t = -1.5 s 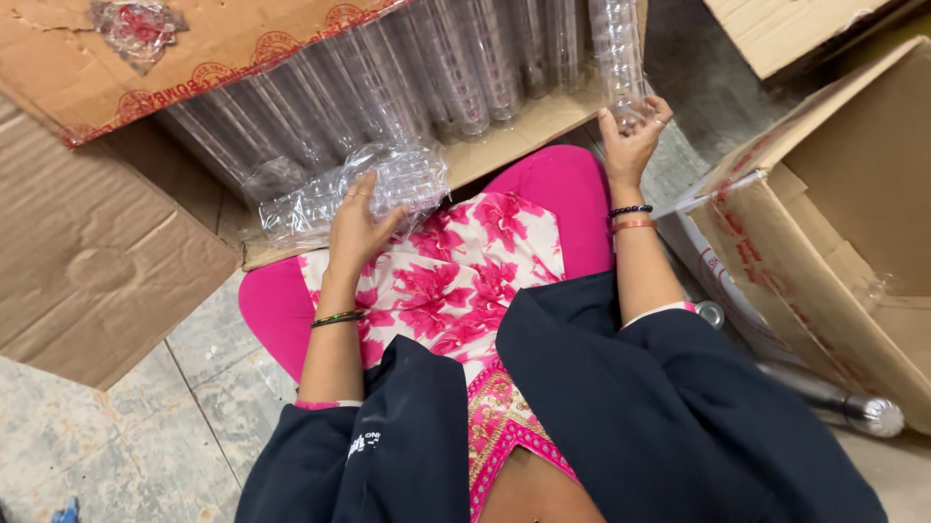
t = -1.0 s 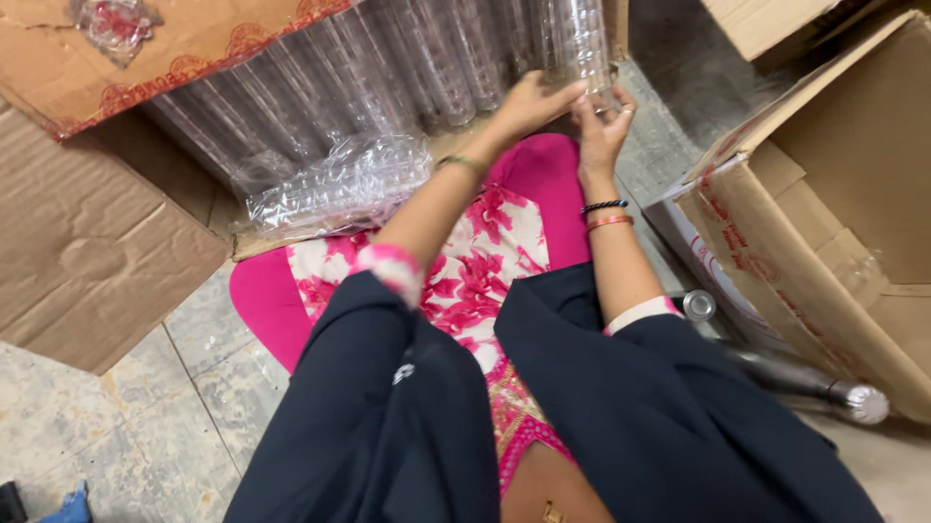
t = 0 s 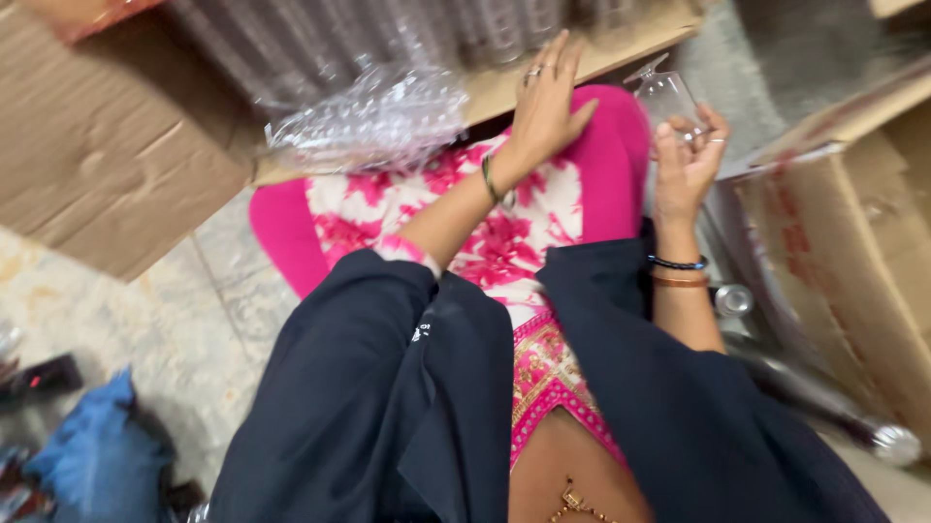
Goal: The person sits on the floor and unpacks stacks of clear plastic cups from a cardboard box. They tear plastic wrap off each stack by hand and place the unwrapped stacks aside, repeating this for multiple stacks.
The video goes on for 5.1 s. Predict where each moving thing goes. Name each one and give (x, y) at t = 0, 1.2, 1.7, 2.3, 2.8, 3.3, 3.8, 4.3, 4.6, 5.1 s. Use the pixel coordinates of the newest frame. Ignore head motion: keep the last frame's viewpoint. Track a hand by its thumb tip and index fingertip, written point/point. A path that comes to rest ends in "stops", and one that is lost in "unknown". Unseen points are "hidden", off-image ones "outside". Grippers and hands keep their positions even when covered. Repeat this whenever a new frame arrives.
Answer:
clear plastic bag of cup stacks: (367, 119) (484, 183) (473, 182) (528, 180) (546, 201) (517, 177) (518, 175) (531, 184) (531, 186) (541, 185)
single clear plastic cup: (669, 105) (627, 153) (667, 212) (725, 166) (684, 194) hidden hidden hidden hidden hidden
left hand: (600, 90)/(569, 21) (485, 130)/(487, 144) (610, 164)/(612, 161) (701, 130)/(694, 160) (694, 264)/(723, 242) (698, 129)/(693, 130) (668, 171)/(696, 154) (677, 250)/(700, 243) (687, 234)/(714, 219) (708, 259)/(748, 255)
right hand: (662, 130)/(701, 107) (602, 198)/(626, 132) (646, 248)/(708, 154) (702, 185)/(767, 171) (677, 208)/(710, 203) (691, 179)/(743, 161) (644, 205)/(667, 172) (612, 223)/(632, 196) (637, 198)/(653, 180) (599, 269)/(609, 261)

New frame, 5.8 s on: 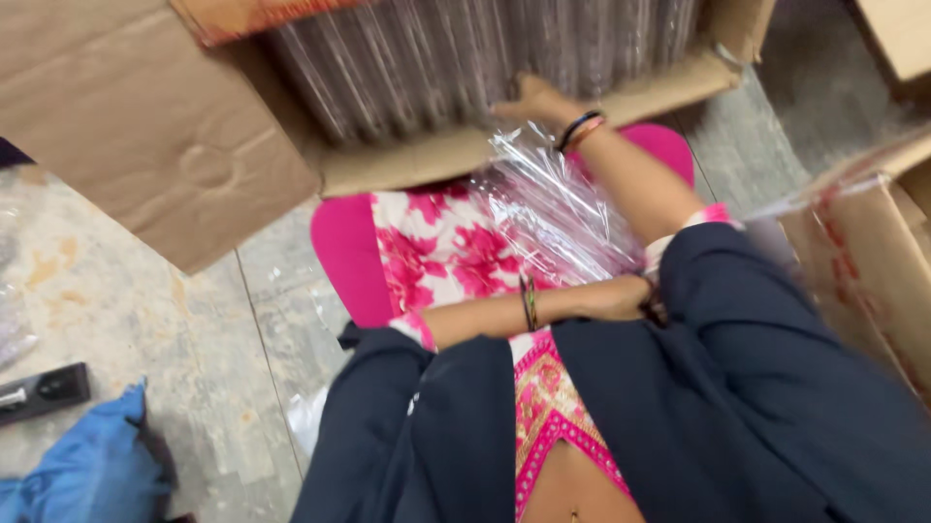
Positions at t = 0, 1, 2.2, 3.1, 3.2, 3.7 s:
clear plastic bag of cup stacks: (553, 211) (554, 214) (492, 206) (586, 180) (590, 180) (589, 193)
stack of clear plastic cups: (512, 51) (707, 147) (628, 222) (605, 170) (609, 166) hidden
left hand: (649, 325)/(662, 322) (587, 276)/(592, 268) (597, 72)/(580, 61) (802, 224)/(799, 208) (802, 220)/(801, 204) (717, 310)/(747, 250)
right hand: (477, 110)/(507, 69) (730, 196)/(684, 167) (727, 323)/(699, 259) (727, 219)/(735, 185) (766, 199)/(746, 169) (744, 201)/(777, 189)

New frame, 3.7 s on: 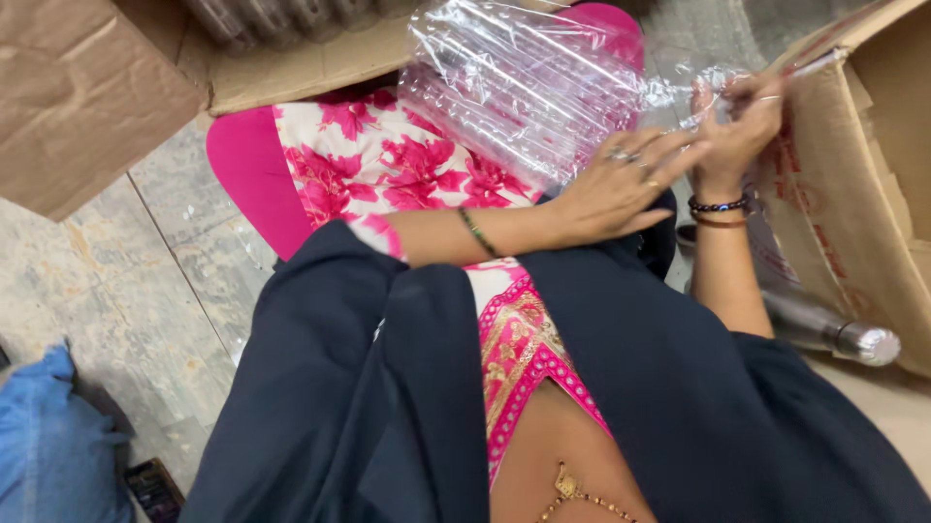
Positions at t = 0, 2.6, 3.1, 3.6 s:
clear plastic bag of cup stacks: (531, 90) outside (124, 389) (143, 358)
left hand: (661, 211)/(693, 144) (391, 183)/(359, 155) unknown
right hand: (695, 90)/(730, 74) (449, 102)/(460, 103) unknown

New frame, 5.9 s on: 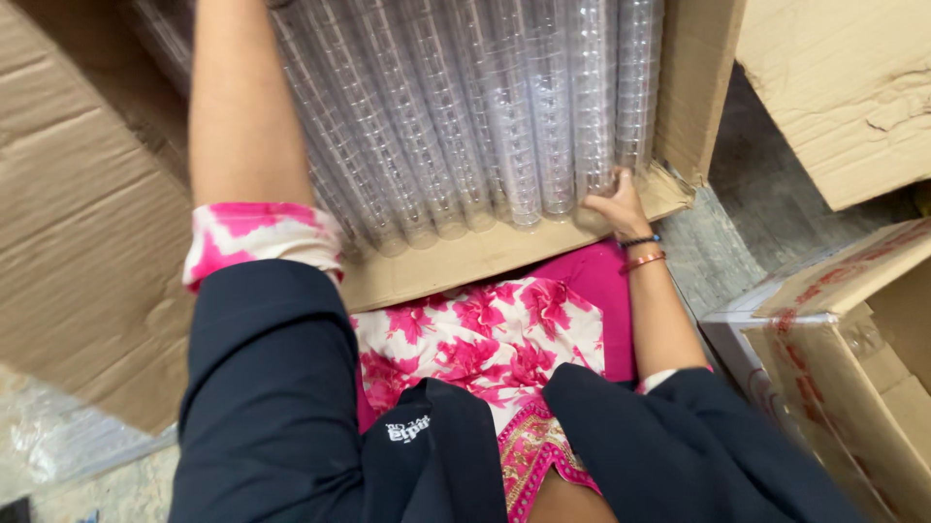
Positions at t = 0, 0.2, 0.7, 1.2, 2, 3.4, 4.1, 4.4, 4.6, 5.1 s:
long stack of clear plastic cups: (594, 99) (605, 94) (550, 251) (553, 311) (557, 286) (522, 290) (540, 271) stops
right hand: (581, 196)/(604, 163) (602, 211)/(621, 176) (653, 288)/(665, 254) (627, 299)/(622, 262) (663, 273)/(680, 256) (642, 253)/(647, 247) (617, 257)/(671, 226) (635, 249)/(642, 245) (638, 250)/(649, 248) (652, 246)/(676, 225)

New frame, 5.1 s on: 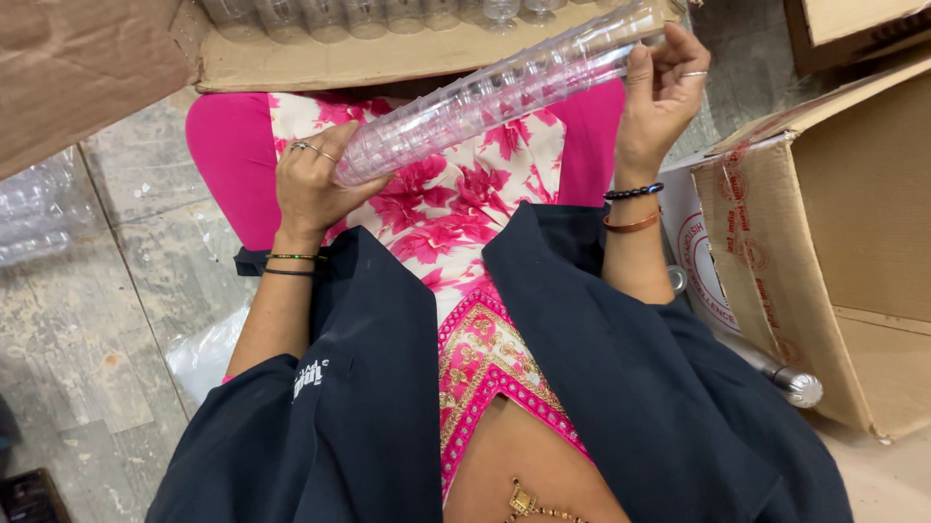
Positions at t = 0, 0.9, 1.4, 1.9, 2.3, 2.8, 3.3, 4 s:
long stack of clear plastic cups: (498, 94) (504, 72) (497, 54) (507, 12) outside outside outside outside
short stack of clear plastic cups: hidden hidden hidden hidden (428, 162) (401, 182) (383, 105) outside
left hand: (388, 173)/(352, 123) (400, 172)/(365, 117) (406, 165)/(370, 113) (444, 167)/(415, 85) (455, 167)/(422, 99) (420, 192)/(397, 149) (405, 125)/(379, 79) outside
right hand: (635, 50)/(665, 29) (552, 68)/outside (516, 92)/outside (447, 113)/(448, 93) (494, 42)/(511, 16) outside outside (602, 129)/(638, 77)

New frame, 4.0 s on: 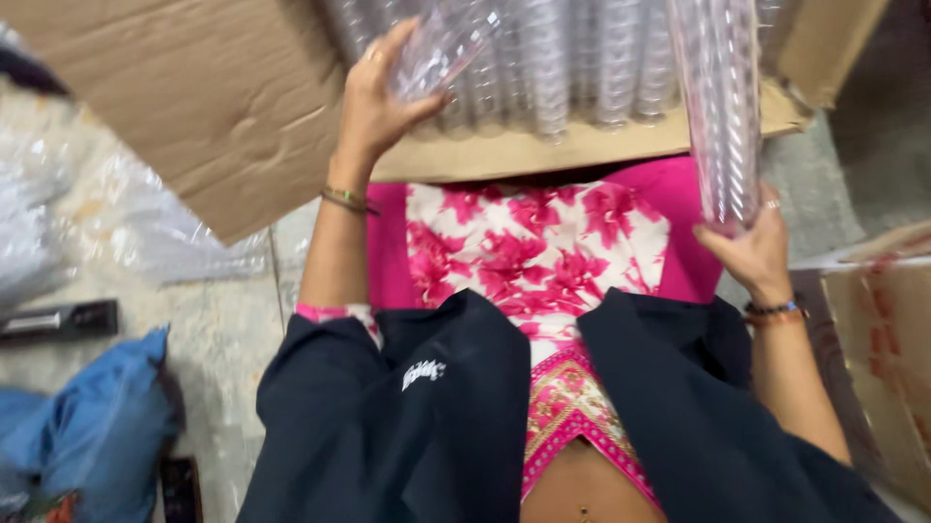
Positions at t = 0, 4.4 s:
long stack of clear plastic cups: (722, 109) (459, 196)
left hand: (443, 101)/(412, 25) (482, 114)/(467, 83)
right hand: (697, 227)/(739, 179) (565, 97)/(598, 77)

